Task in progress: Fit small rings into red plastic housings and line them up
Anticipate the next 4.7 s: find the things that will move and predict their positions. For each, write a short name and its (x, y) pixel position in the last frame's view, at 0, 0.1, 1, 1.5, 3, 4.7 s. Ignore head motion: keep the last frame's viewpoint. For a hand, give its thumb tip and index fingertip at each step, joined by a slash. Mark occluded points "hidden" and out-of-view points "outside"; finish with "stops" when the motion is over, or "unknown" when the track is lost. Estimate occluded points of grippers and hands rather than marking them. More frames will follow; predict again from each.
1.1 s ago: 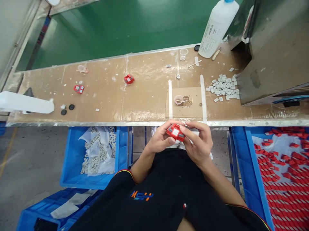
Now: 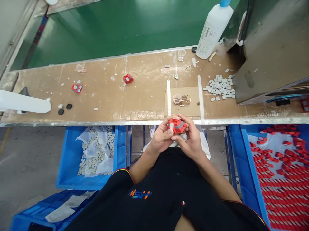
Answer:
red plastic housing: (178, 126) (181, 129) (177, 128) (186, 138) (158, 83) (158, 83)
red plastic housing: hidden hidden hidden hidden outside (173, 113)
left hand: (175, 129)/(178, 119) (177, 133)/(179, 122) (186, 130)/(183, 124) (195, 147)/(196, 133) (155, 96)/(153, 96) (179, 116)/(175, 111)
right hand: (171, 133)/(178, 114) (173, 137)/(180, 117) (181, 135)/(186, 120) (191, 146)/(192, 140) (308, 110)/outside (245, 135)/(247, 138)

